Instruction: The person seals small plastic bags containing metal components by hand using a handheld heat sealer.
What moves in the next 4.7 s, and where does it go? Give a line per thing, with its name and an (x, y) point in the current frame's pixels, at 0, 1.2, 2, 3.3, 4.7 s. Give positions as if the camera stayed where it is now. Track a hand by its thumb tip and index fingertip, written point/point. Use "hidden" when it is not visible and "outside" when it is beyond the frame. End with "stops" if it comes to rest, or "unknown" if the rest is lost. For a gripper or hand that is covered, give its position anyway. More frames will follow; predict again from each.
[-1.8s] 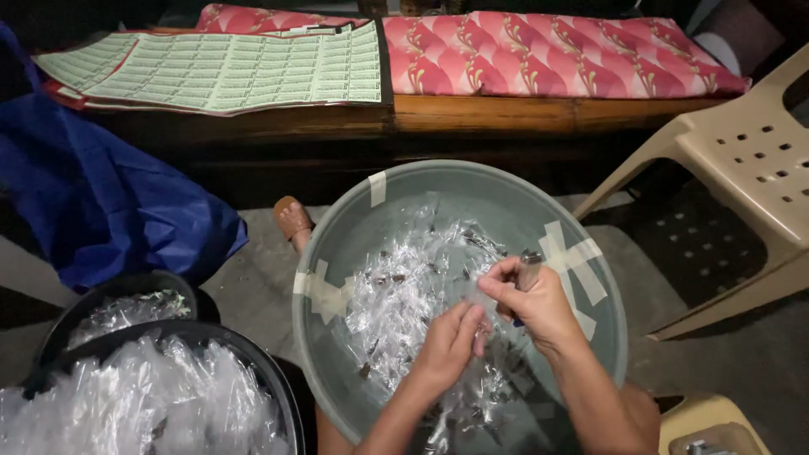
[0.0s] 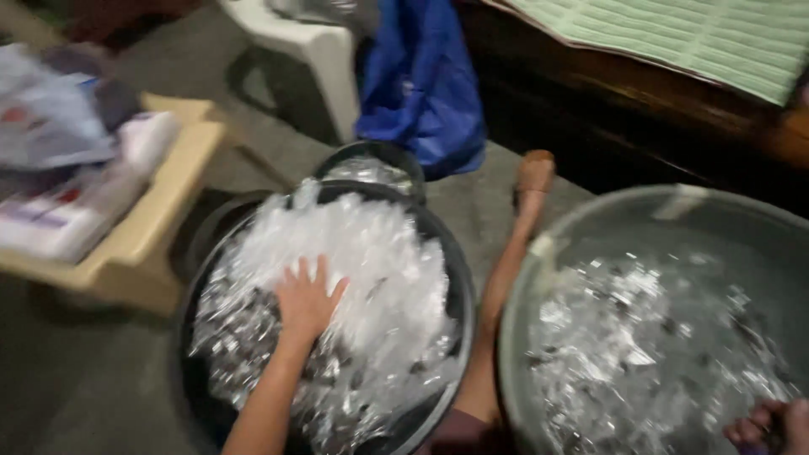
bunch of small clear plastic bags: hidden (763, 425) (753, 442) outside (770, 449)
left hand: (345, 279)/(318, 257) (655, 354)/(652, 357) (761, 387)/(758, 421) (660, 440)/outside (792, 449)/(786, 440)

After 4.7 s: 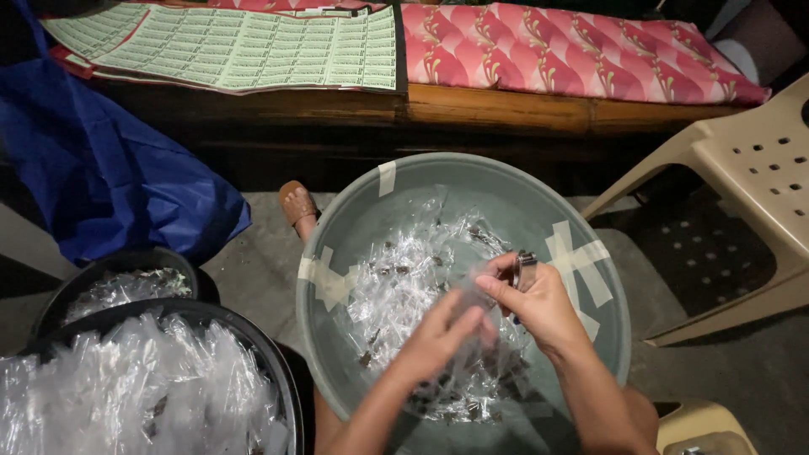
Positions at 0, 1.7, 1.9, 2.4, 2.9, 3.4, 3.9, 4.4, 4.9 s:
small metal stapler with blue end: (523, 274) (529, 316) (519, 320) (502, 323) (540, 304) (555, 301) (578, 310) (567, 280) (540, 259)
bunch of small clear plastic bags: hidden hidden hidden (480, 323) (499, 303) (510, 314) (523, 316) (509, 297) (481, 296)
left hand: (476, 308)/(483, 302) (151, 370)/(164, 347) (302, 300)/(303, 280) (475, 319)/(466, 316) (446, 298)/(448, 290) (454, 250)/(444, 239) (473, 256)/(473, 268) (493, 241)/(495, 233) (472, 259)/(486, 258)
right hand: (479, 282)/(480, 278) (513, 300)/(513, 308) (500, 304)/(502, 306) (481, 317)/(485, 318) (516, 295)/(517, 292) (529, 299)/(525, 297) (548, 303)/(547, 301) (531, 277)/(528, 274) (499, 256)/(500, 252)

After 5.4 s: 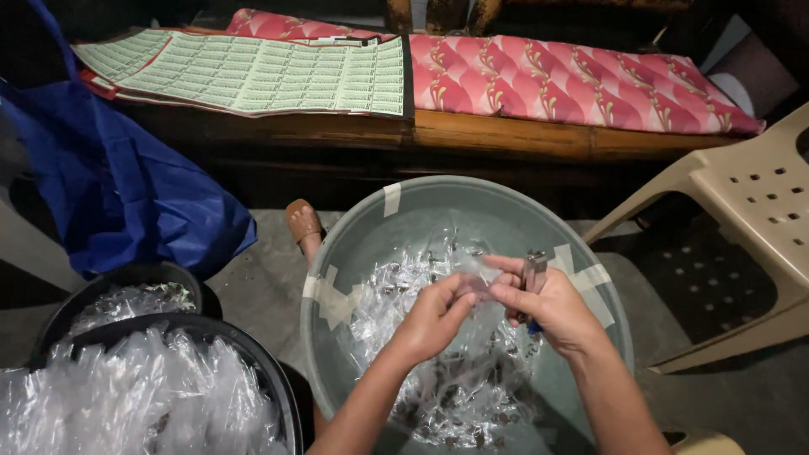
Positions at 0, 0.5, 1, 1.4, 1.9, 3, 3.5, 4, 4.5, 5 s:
small metal stapler with blue end: (533, 281) (528, 288) (688, 307) (631, 318) (547, 292) (492, 310) (517, 288) (512, 334) (509, 363) (494, 327)
bunch of small clear plastic bags: (479, 318) (482, 336) (578, 332) (567, 322) (495, 315) (457, 345) outside outside hidden hidden
bunch of small clear plastic bags: hidden hidden hidden hidden hidden hidden hidden (436, 350) (476, 400) (473, 345)
left hand: (473, 297)/(486, 282) (480, 319)/(489, 321) (484, 377)/(486, 383) (450, 294)/(441, 305) (477, 289)/(453, 250) (453, 335)/(457, 358) (284, 444)/(300, 431) outside (377, 329)/(368, 316) (476, 318)/(465, 335)
right hand: (493, 288)/(491, 260) (487, 299)/(493, 291) (631, 301)/(642, 296) (593, 317)/(597, 317) (510, 298)/(507, 274) (480, 281)/(450, 296) (500, 265)/(497, 290) (460, 380)/(449, 357) (498, 368)/(503, 357) (484, 338)/(480, 312)

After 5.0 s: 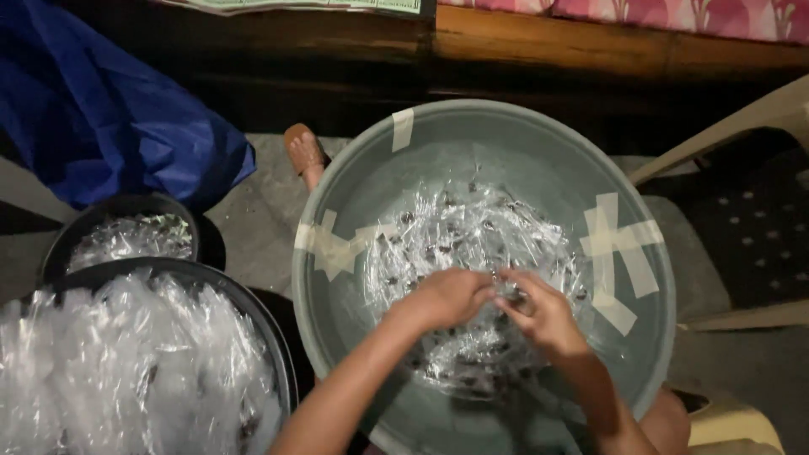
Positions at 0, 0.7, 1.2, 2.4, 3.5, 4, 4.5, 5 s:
small metal stapler with blue end: (516, 298) (523, 311) (604, 316) (589, 287) (655, 285) (620, 285) (555, 262) (551, 265)
bunch of small clear plastic bags: (490, 318) (480, 346) (520, 327) (510, 323) (543, 302) (534, 301) (491, 295) (480, 317)
left hand: (497, 291)/(481, 308) (480, 317)/(471, 285) (384, 265)/(379, 264) (520, 294)/(508, 286) (393, 245)/(380, 248) (406, 229)/(398, 227) (490, 257)/(455, 205) (491, 319)/(500, 283)
right hand: (503, 309)/(502, 279) (495, 313)/(492, 309) (565, 305)/(562, 298) (532, 291)/(528, 261) (604, 275)/(605, 277) (580, 280)/(574, 285) (508, 272)/(505, 245) (491, 280)/(499, 279)

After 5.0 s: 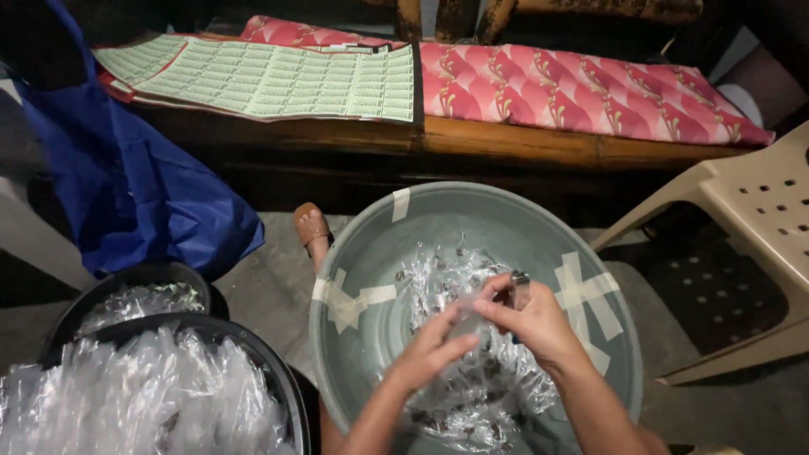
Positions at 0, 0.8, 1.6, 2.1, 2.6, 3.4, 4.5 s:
small metal stapler with blue end: (520, 292) (488, 302) (399, 417) (456, 373) (446, 436) (512, 299) (565, 306)
bunch of small clear plastic bags: (469, 339) (460, 379) outside hidden hidden hidden hidden
bunch of small clear plastic bags: hidden hidden hidden (459, 340) (486, 396) (480, 336) (503, 344)
left hand: (478, 338)/(483, 313) (472, 359)/(474, 375) outside (413, 389)/(399, 390) (428, 337)/(404, 341) (474, 312)/(466, 306) (422, 326)/(431, 327)
right hand: (476, 306)/(482, 306) (473, 276)/(471, 307) (394, 425)/(394, 417) (449, 374)/(446, 370) (459, 433)/(452, 438) (480, 296)/(481, 285) (530, 315)/(528, 310)

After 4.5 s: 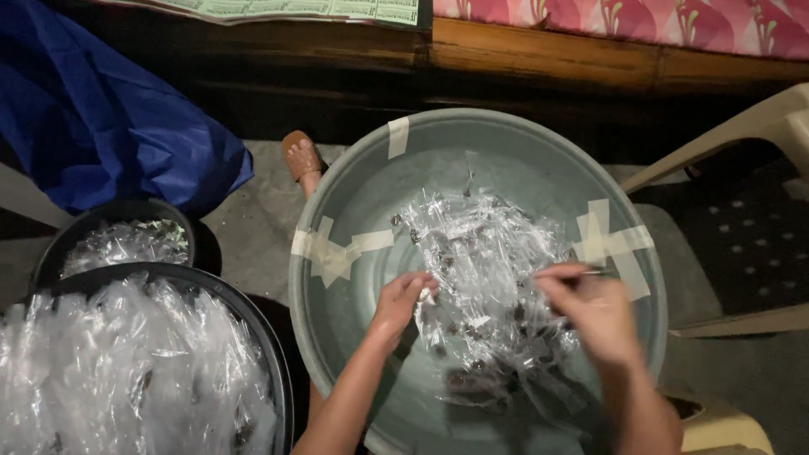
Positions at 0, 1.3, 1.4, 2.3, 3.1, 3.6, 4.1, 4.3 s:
small metal stapler with blue end: (590, 276) (629, 285) (635, 286) (603, 277) (600, 265) (576, 268) (540, 271) (543, 265)
bunch of small clear plastic bags: (509, 313) (538, 301) (542, 299) (525, 286) (516, 300) (487, 309) (472, 333) (471, 356)
left hand: (419, 281)/(430, 280) (421, 260)/(420, 272) (422, 255)/(425, 256) (504, 221)/(501, 222) (493, 252)/(487, 252) (479, 269)/(470, 268) (487, 332)/(487, 285) (496, 311)/(506, 328)
right hand: (545, 284)/(543, 276) (578, 288)/(584, 289) (586, 287)/(591, 291) (557, 275)/(566, 277) (538, 269)/(550, 276) (510, 281)/(510, 252) (482, 294)/(497, 290) (485, 282)/(506, 291)

